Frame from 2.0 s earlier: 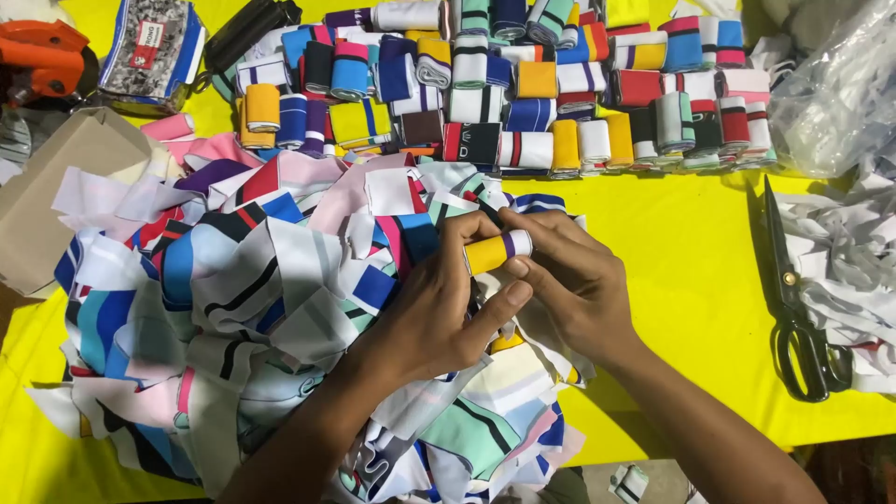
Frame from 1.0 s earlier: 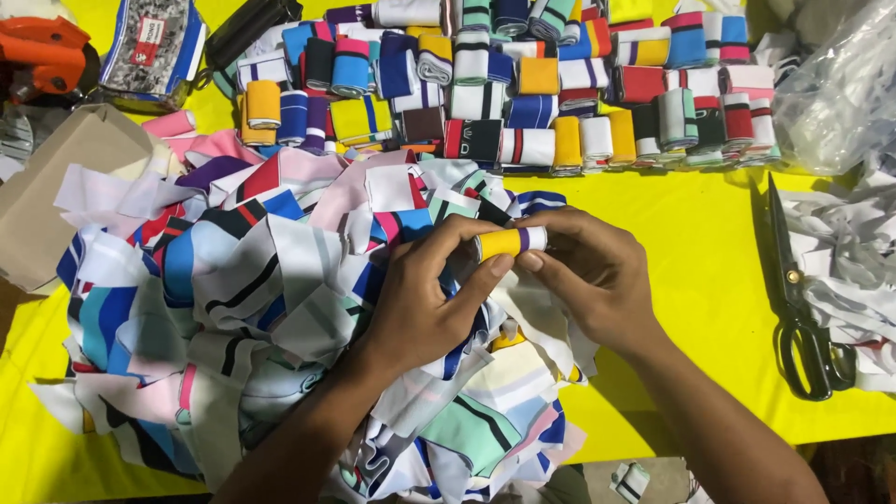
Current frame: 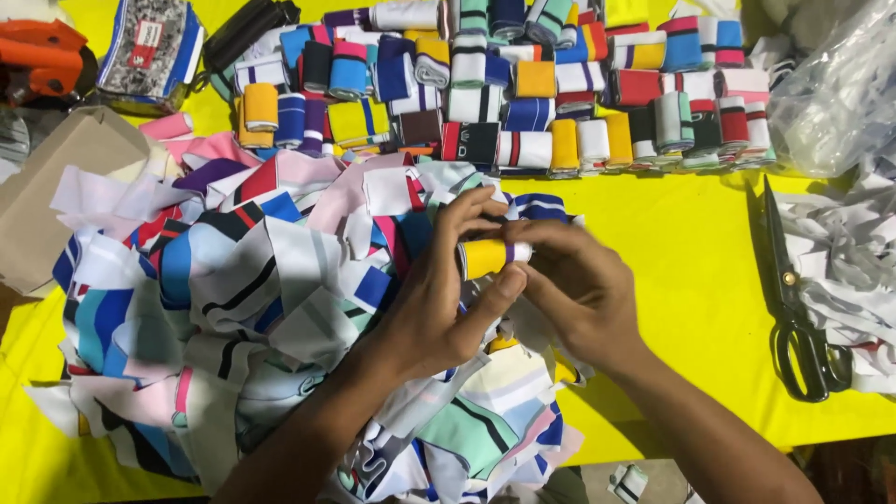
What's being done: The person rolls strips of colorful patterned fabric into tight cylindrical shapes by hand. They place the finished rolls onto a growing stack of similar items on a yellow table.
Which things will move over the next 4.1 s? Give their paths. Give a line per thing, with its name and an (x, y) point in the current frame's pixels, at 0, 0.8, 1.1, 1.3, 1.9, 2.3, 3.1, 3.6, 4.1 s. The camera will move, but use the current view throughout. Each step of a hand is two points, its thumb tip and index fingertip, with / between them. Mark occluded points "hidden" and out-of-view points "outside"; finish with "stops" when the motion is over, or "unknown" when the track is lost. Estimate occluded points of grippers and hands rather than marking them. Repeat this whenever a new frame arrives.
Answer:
yellow and white fabric roll with purple stripe: (494, 256) (515, 245) (515, 239) (519, 239) (511, 238) (506, 245) (505, 239) (506, 242) (509, 247)
left hand: (514, 276)/(497, 192) (501, 267)/(502, 226) (492, 260)/(500, 223) (485, 260)/(493, 213) (493, 261)/(489, 217) (509, 272)/(498, 230) (506, 255)/(494, 223) (503, 259)/(494, 227) (503, 271)/(498, 233)
right hand: (514, 270)/(510, 235) (531, 263)/(528, 217) (531, 258)/(528, 212) (534, 256)/(537, 215) (523, 257)/(531, 207) (521, 257)/(507, 220) (531, 256)/(526, 193) (528, 256)/(515, 217) (525, 263)/(515, 222)

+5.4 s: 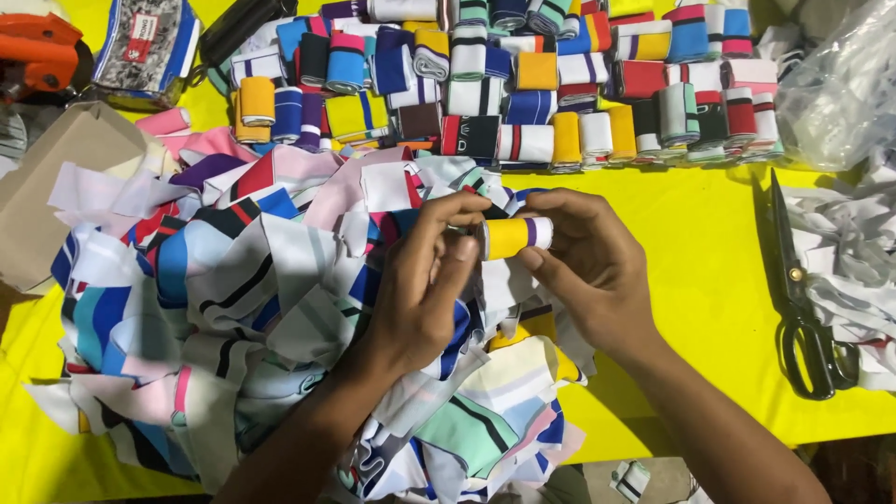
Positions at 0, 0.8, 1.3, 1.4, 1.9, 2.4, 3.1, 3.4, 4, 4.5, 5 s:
yellow and white fabric roll with purple stripe: (517, 237) (505, 244) (507, 245) (508, 249) (508, 240) (507, 233) (511, 237) (507, 236) (510, 237) (613, 169) (632, 121)
left hand: (461, 247)/(484, 204) (497, 259)/(493, 226) (483, 259)/(500, 226) (482, 258)/(502, 229) (498, 262)/(497, 221) (503, 256)/(490, 217) (497, 264)/(487, 215) (504, 263)/(490, 209) (507, 263)/(498, 226) (524, 277)/(530, 242) (580, 207)/(607, 175)
right hand: (531, 253)/(535, 196) (520, 266)/(512, 219) (541, 245)/(520, 217) (529, 247)/(513, 221) (523, 263)/(522, 207) (523, 259)/(509, 213) (531, 257)/(521, 215) (529, 264)/(518, 233) (532, 255)/(533, 202) (636, 176)/(629, 136) (642, 109)/(625, 92)

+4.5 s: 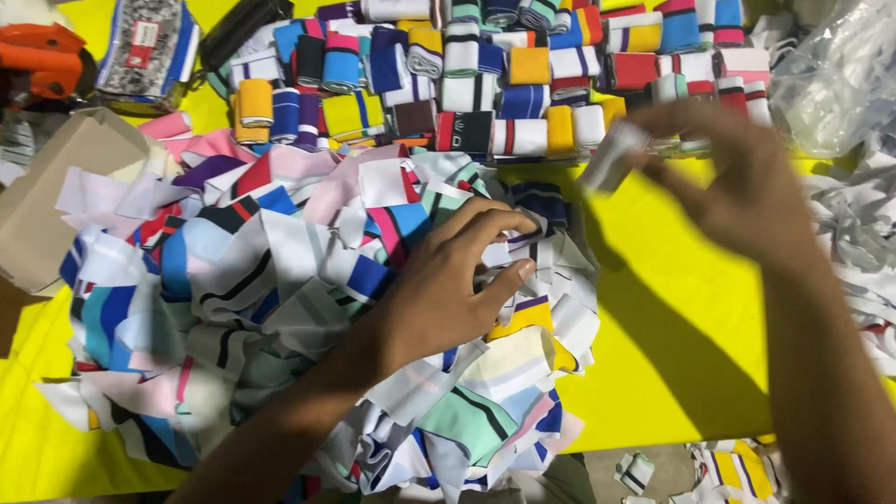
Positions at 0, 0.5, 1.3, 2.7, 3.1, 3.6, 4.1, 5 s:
yellow and white fabric roll with purple stripe: (613, 157) (635, 110) hidden (635, 106) stops
white fabric strip with black stripe: hidden hidden hidden hidden (494, 244) (557, 221) (615, 192) (570, 169)
left hand: (526, 264)/(532, 231) (582, 197)/(609, 165) (597, 189)/(637, 130) (488, 265)/(498, 250) (493, 277)/(481, 273) (474, 317)/(477, 289) (468, 291)/(480, 264) (529, 136)/(555, 93)
right hand: (636, 163)/(629, 124) (644, 99)/(627, 82) (639, 90)/(647, 87) (496, 327)/(494, 298) (515, 259)/(512, 237) (597, 213)/(605, 204) (710, 118)/(729, 111) (583, 247)/(572, 231)

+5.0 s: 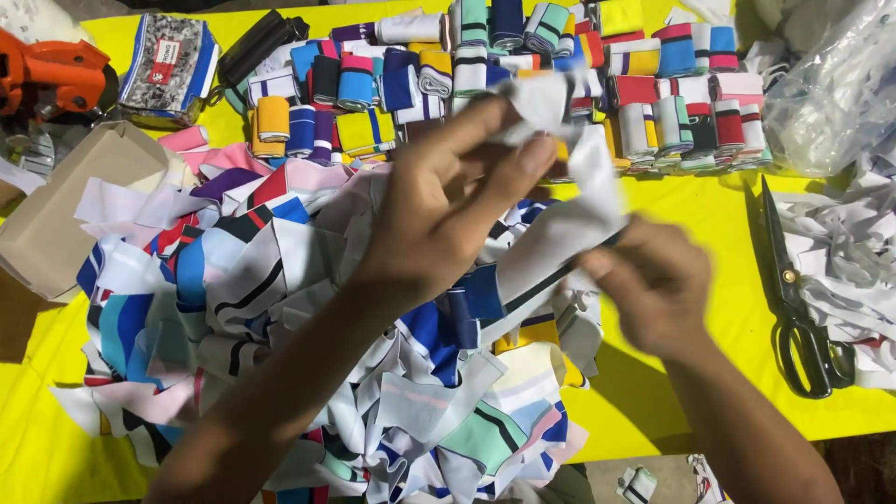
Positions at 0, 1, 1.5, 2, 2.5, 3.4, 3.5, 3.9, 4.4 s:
white fabric strip with black stripe: (577, 189) (539, 236) (522, 216) (518, 236) stops
left hand: (541, 161)/(564, 120) (529, 244)/(534, 202) (513, 248)/(528, 195) (510, 238)/(516, 227) (507, 231)/(516, 225) (500, 228)/(513, 231) (502, 228)/(515, 231) (504, 230)/(518, 229) (506, 235)/(516, 228)
right hand: (588, 263)/(577, 247) (549, 245)/(532, 226) (537, 243)/(533, 223) (534, 240)/(540, 232) (540, 239)/(535, 219) (534, 246)/(525, 227) stops

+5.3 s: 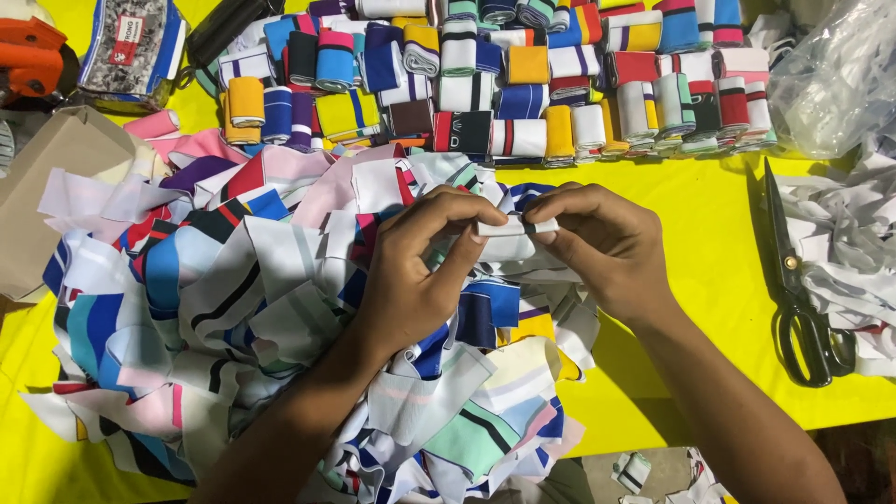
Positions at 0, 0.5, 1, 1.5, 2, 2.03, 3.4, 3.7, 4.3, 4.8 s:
left hand: (478, 226)/(501, 220) (497, 241)/(493, 192) (501, 238)/(498, 213) (487, 229)/(503, 220) (490, 241)/(506, 217) (490, 239)/(504, 215) (488, 230)/(502, 216) (491, 226)/(497, 199) (500, 232)/(502, 217) (486, 228)/(507, 220)
right hand: (539, 235)/(533, 213) (531, 239)/(527, 217) (529, 239)/(519, 208) (532, 234)/(523, 208) (540, 236)/(527, 214) (537, 237)/(526, 214) (539, 234)/(522, 216) (517, 238)/(509, 202) (528, 236)/(519, 209) (537, 234)/(531, 208)

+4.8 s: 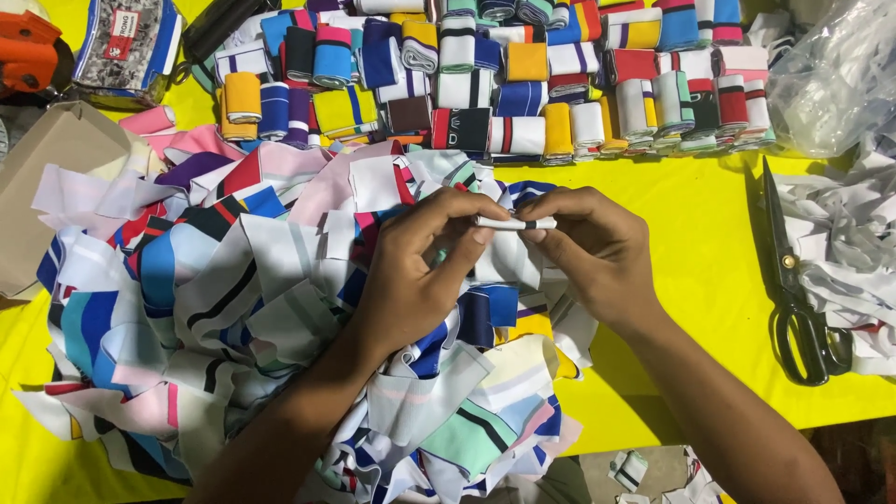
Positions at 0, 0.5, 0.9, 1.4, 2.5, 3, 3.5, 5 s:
white fabric strip with black stripe: (515, 225) (511, 223) (512, 226) (512, 226) (512, 227) (504, 223) (509, 238) (493, 229)
left hand: (484, 227)/(505, 219) (495, 235)/(498, 217) (497, 230)/(500, 217) (494, 233)/(504, 217) (487, 233)/(506, 219) (494, 226)/(499, 215) (495, 242)/(501, 225) (515, 259)/(487, 186)
right hand: (536, 232)/(529, 207) (535, 232)/(522, 212) (522, 235)/(513, 206) (524, 236)/(519, 208) (537, 232)/(521, 199) (533, 227)/(540, 192) outside/(542, 488) (518, 233)/(499, 205)

